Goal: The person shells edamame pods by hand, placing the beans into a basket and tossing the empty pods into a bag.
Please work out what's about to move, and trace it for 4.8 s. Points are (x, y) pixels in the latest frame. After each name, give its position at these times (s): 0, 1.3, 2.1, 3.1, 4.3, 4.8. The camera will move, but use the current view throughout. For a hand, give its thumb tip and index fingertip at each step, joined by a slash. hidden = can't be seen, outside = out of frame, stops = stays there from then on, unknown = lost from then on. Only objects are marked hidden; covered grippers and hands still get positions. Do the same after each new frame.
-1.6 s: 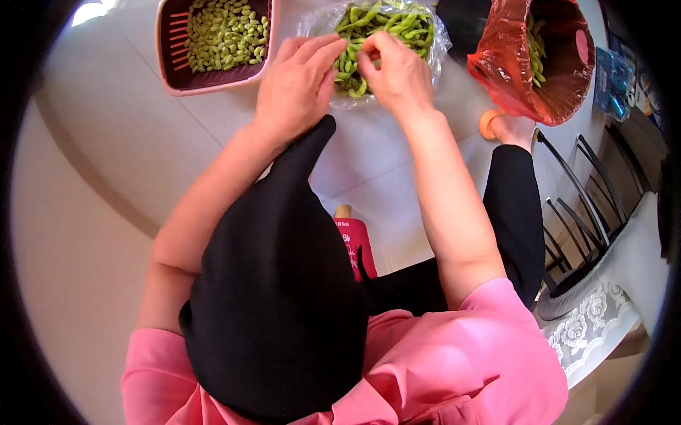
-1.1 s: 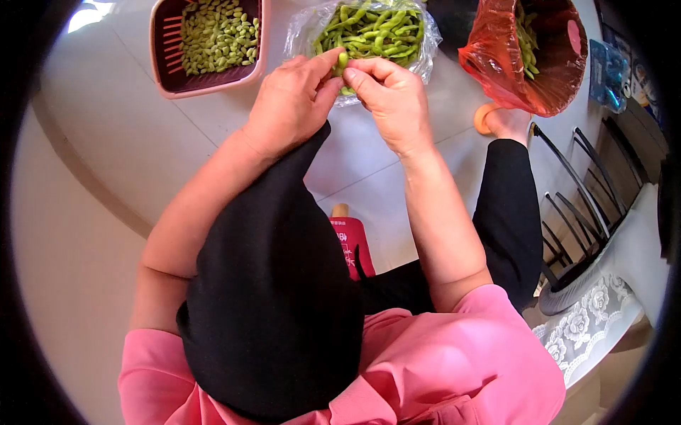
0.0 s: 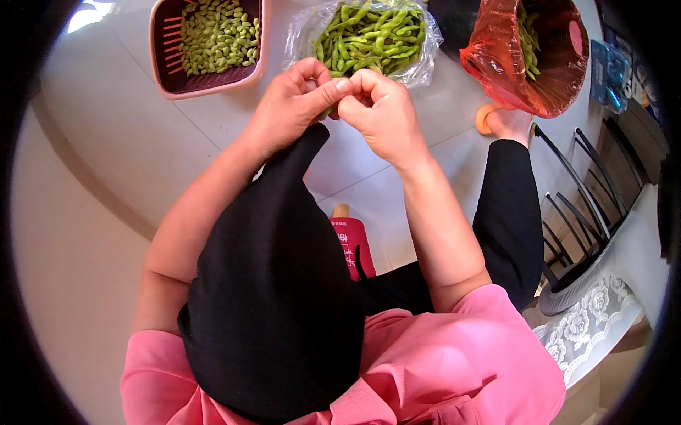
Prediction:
green edamame pod: hidden hidden hidden (341, 72) (329, 102) (320, 99)
left hand: (345, 76)/(333, 89) (329, 91)/(337, 94) (210, 53)/(228, 34) (336, 88)/(333, 74) (331, 96)/(332, 99) (321, 110)/(325, 96)
right hand: (338, 99)/(343, 103) (337, 107)/(347, 105) (479, 49)/(484, 31) (344, 80)/(341, 81) (338, 94)/(337, 83) (287, 62)/(289, 38)

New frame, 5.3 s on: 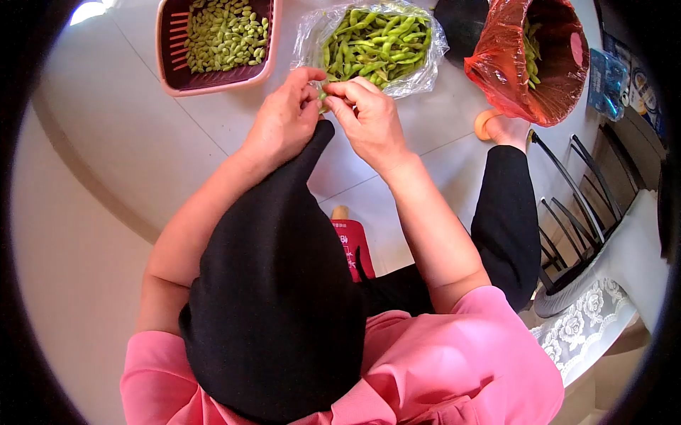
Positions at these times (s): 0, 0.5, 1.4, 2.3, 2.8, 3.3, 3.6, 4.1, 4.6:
clear plastic bag of edamame pods: (372, 47) (372, 47) (393, 45) (386, 56) (384, 52) (384, 50) (376, 50) (376, 62) (369, 88)
left hand: (314, 102)/(318, 80) (305, 106)/(311, 84) (327, 66)/(337, 57) (332, 71)/(310, 54) (310, 62)/(304, 57) (351, 42)/(341, 15) (338, 27)/(326, 13) (348, 13)/(359, 18) (395, 89)/(382, 59)
right hand: (332, 99)/(331, 89) (335, 48)/(332, 42) (444, 55)/(427, 67) unknown

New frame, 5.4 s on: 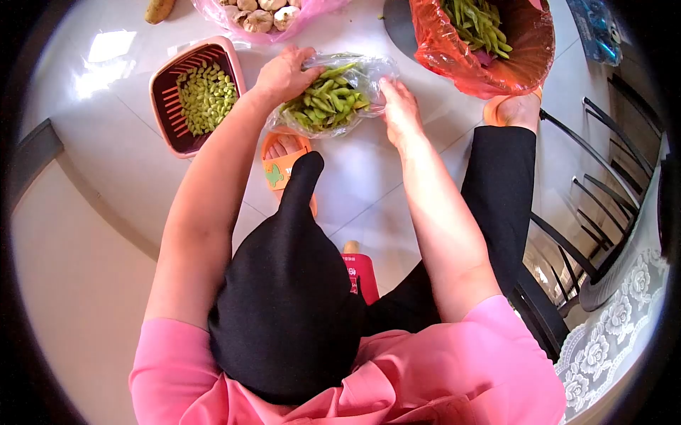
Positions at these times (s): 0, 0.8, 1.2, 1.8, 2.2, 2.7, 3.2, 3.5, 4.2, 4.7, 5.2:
green edamame pod: hidden (368, 76) (334, 95) (332, 107) (344, 110) (347, 123) (344, 146) (344, 140) (341, 118) (327, 138) (350, 140)
left hand: (321, 68)/(310, 53) (317, 61)/(299, 41) (329, 110)/(325, 94) (333, 131)/(325, 111) (340, 131)/(338, 116) (339, 123)/(346, 125) (348, 135)/(347, 141) (342, 130)/(346, 137) (326, 108)/(336, 121) (330, 117)/(334, 138) (339, 134)/(336, 156)
right hand: (385, 77)/(379, 74) (376, 84)/(377, 82) (373, 84)/(361, 95) (338, 119)/(336, 120) (344, 127)/(346, 130) (351, 125)/(360, 132) (354, 136)/(358, 147) (357, 130)/(356, 143) (366, 103)/(360, 122) (339, 121)/(339, 123) (344, 129)/(340, 137)

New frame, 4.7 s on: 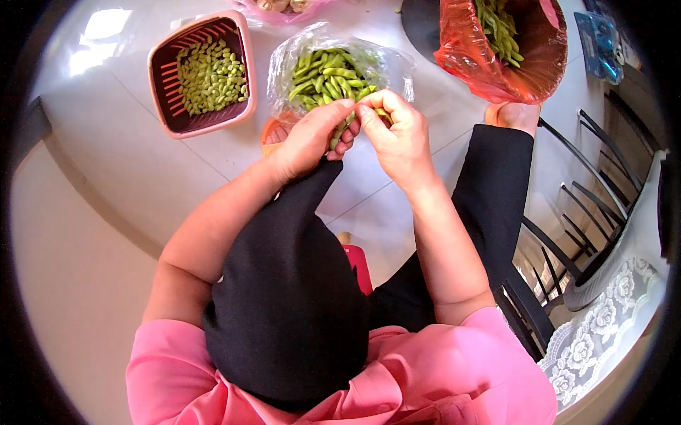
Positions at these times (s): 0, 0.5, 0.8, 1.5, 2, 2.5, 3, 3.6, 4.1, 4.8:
green edamame pod: (346, 125) (369, 130) (382, 133) (380, 127) (393, 133) (448, 127) hidden hidden hidden hidden
green edamame pod: hidden hidden hidden hidden hidden hidden hidden (363, 104) (341, 106) (352, 113)
left hand: (351, 105)/(352, 126) (359, 123)/(354, 145) (356, 125)/(348, 142) (377, 125)/(378, 140) (379, 136)/(382, 140) (372, 134)/(377, 144) (186, 68)/(206, 66) (302, 83)/(314, 88) (343, 127)/(340, 105) (348, 129)/(346, 109)
right hand: (361, 109)/(360, 111) (366, 118)/(360, 126) (358, 123)/(353, 127) (394, 121)/(389, 126) (415, 126)/(404, 133) (490, 132)/(483, 125) (558, 47)/(565, 37) (376, 111)/(383, 109) (361, 118)/(360, 117) (355, 123)/(355, 127)

